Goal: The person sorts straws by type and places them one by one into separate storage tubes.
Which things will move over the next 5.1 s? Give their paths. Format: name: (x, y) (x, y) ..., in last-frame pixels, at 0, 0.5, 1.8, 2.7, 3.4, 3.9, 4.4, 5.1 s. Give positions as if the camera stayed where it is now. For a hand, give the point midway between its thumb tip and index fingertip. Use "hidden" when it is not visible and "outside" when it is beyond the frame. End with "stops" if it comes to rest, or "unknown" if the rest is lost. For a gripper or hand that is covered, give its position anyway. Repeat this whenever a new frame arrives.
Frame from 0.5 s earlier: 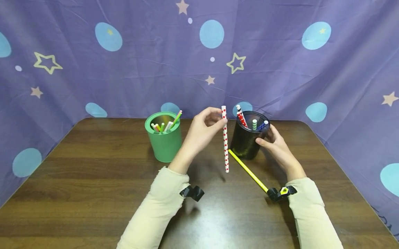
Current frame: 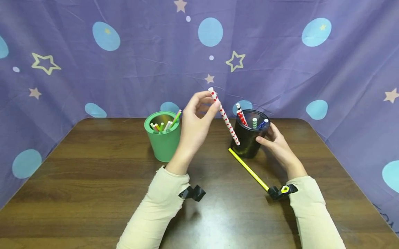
white straw with red hearts: (225, 116) (225, 105) (253, 123) stops
yellow straw: (249, 170) (249, 170) (249, 170) (249, 170) (249, 171) (249, 171) (243, 171) (212, 168)
left hand: (212, 99) (206, 93) (232, 122) (223, 145) (228, 154) (226, 155) (223, 154) (220, 153)

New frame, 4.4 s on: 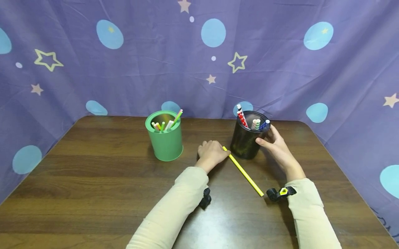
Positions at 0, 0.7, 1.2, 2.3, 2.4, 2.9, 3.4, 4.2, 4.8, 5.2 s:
yellow straw: (243, 172) (212, 168) (215, 160) (223, 135) (223, 130) (227, 103) (232, 100) (242, 115) (248, 122) (255, 124)
left hand: (223, 155) (220, 154) (221, 141) (221, 111) (220, 107) (213, 89) (215, 88) (228, 101) (236, 111) (239, 112)

